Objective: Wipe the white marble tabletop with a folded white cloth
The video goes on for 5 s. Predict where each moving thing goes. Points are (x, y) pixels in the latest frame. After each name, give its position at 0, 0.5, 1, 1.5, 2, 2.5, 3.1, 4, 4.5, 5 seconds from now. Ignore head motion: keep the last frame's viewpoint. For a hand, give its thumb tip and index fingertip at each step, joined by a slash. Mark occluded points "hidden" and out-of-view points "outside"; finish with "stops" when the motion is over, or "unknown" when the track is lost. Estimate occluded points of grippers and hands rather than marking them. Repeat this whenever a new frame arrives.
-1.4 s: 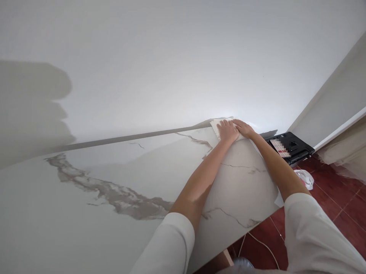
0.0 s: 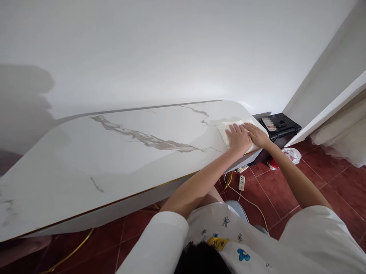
folded white cloth: (238, 136) (246, 135) (246, 123) (237, 112) (230, 106) (217, 104) (190, 108) (116, 116) (85, 124) (57, 149)
left hand: (247, 134)/(240, 125) (257, 133)/(249, 124) (255, 122)/(250, 115) (244, 109)/(239, 105) (235, 102)/(233, 100) (222, 103)/(221, 101) (193, 106)/(194, 104) (114, 117)/(123, 111) (76, 126)/(91, 116) (46, 151)/(64, 137)
right hand: (246, 131)/(240, 126) (256, 130)/(249, 125) (256, 121)/(250, 117) (243, 108)/(240, 106) (237, 102)/(234, 101) (225, 101)/(221, 100) (197, 104)/(194, 103) (120, 113)/(123, 111) (82, 121)/(90, 116) (51, 149)/(64, 136)

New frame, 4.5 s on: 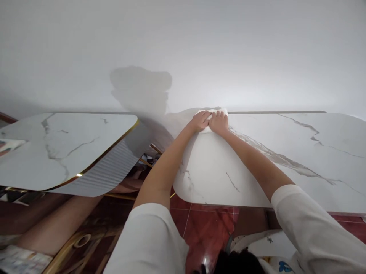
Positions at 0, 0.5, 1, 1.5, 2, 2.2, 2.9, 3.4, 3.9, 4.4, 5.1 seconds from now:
folded white cloth: (210, 119) (201, 135) (199, 156) (197, 174) (197, 163) (199, 151) (203, 126) (205, 119) (216, 116) (218, 119) (217, 137)
left hand: (208, 120)/(214, 114) (199, 137)/(204, 128) (193, 159)/(199, 145) (191, 178)/(197, 160) (193, 164)/(197, 151) (196, 152)/(201, 142) (200, 128)/(204, 120) (201, 120)/(205, 114) (212, 115)/(216, 111) (214, 121)/(219, 114) (212, 137)/(216, 128)
right hand: (212, 118)/(213, 114) (200, 135)/(203, 127) (194, 158)/(197, 143) (193, 177)/(198, 159) (196, 165)/(199, 150) (199, 152)/(202, 140) (204, 125)/(204, 119) (205, 118)/(205, 113) (216, 114)/(216, 110) (219, 119)/(219, 113) (216, 136)/(217, 127)

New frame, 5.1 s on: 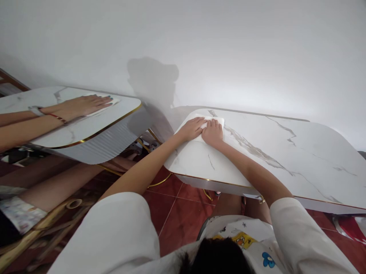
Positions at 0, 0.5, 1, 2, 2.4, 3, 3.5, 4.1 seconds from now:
folded white cloth: (207, 129) (201, 141) (195, 153) (216, 130) (217, 119) (218, 113) (224, 114) (225, 120)
left hand: (203, 128)/(208, 122) (196, 141)/(202, 132) (192, 153)/(199, 141) (213, 130)/(219, 124) (214, 119)/(219, 114) (217, 113)/(221, 108) (221, 114)/(226, 110) (222, 119)/(227, 114)
right hand: (206, 127)/(209, 121) (198, 140)/(203, 131) (194, 152)/(200, 140) (218, 129)/(219, 124) (218, 118)/(218, 114) (221, 111)/(220, 109) (226, 113)/(225, 109) (227, 119)/(227, 114)

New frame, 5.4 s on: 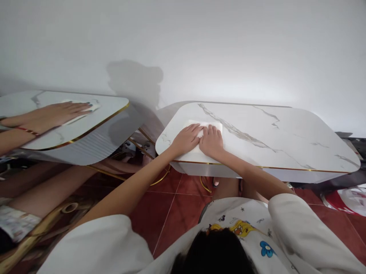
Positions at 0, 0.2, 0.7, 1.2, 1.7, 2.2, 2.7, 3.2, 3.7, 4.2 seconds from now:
folded white cloth: (203, 135) (201, 144) (214, 149) (217, 131) (218, 117) (218, 109) (220, 106) (228, 107) (229, 114) (225, 124)
left hand: (199, 137)/(203, 128) (196, 145)/(202, 135) (209, 150)/(213, 139) (216, 131)/(219, 124) (217, 117)/(220, 112) (217, 108)/(220, 104) (219, 105)/(222, 102) (227, 107)/(230, 103) (228, 113)/(231, 109) (224, 124)/(228, 118)
right hand: (202, 136)/(206, 127) (200, 145)/(203, 134) (214, 150)/(214, 138) (221, 130)/(219, 123) (221, 116)/(219, 111) (221, 107)/(220, 103) (224, 104)/(221, 102) (232, 106)/(230, 103) (233, 113)/(231, 108) (229, 123)/(228, 117)

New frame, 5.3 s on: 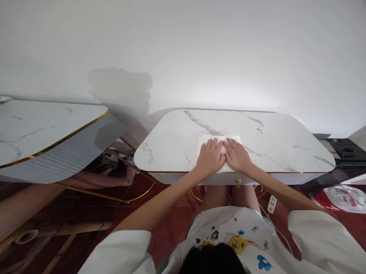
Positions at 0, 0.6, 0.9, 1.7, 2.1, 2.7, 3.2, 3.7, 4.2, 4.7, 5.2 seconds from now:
folded white cloth: (220, 152) (220, 126) (218, 118) (218, 113) (225, 114) (223, 126) (221, 141) (223, 154) (236, 152) (231, 131) (227, 121)
left hand: (221, 153)/(223, 143) (221, 125)/(222, 120) (218, 118)/(220, 114) (220, 112)/(221, 109) (225, 114)/(226, 110) (223, 126)/(225, 120) (221, 142)/(223, 133) (223, 156)/(224, 144) (239, 153)/(239, 143) (233, 131)/(234, 126) (228, 121)/(230, 117)
right hand: (226, 151)/(222, 141) (224, 124)/(221, 118) (222, 117)/(219, 112) (223, 112)/(220, 108) (229, 113)/(227, 109) (228, 125)/(226, 119) (225, 141)/(223, 132) (228, 155)/(225, 143) (242, 152)/(238, 142) (236, 130)/(233, 124) (232, 120)/(229, 116)

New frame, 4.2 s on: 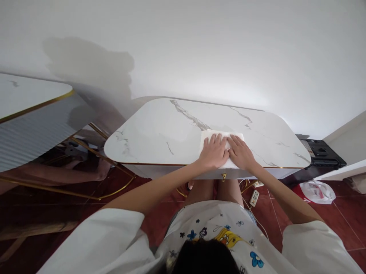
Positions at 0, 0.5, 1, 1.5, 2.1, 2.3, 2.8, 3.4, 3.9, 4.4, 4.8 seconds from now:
folded white cloth: (223, 148) (220, 126) (217, 116) (216, 110) (220, 110) (220, 111) (222, 116) (221, 131) (222, 146) (231, 146) (228, 128)
left hand: (225, 149)/(227, 139) (221, 126)/(223, 121) (217, 115)/(220, 112) (217, 109)/(218, 107) (220, 109)/(222, 106) (221, 110)/(223, 107) (223, 116)/(225, 112) (222, 131)/(225, 124) (224, 147)/(225, 136) (234, 146)/(234, 136) (231, 127)/(232, 123)
right hand: (229, 148)/(226, 137) (225, 125)/(222, 119) (221, 115)/(219, 111) (221, 109)/(218, 106) (224, 109)/(221, 106) (225, 110)/(223, 106) (227, 116)/(225, 111) (226, 130)/(225, 124) (228, 146)/(225, 136) (237, 144)/(233, 135) (234, 127)/(231, 121)

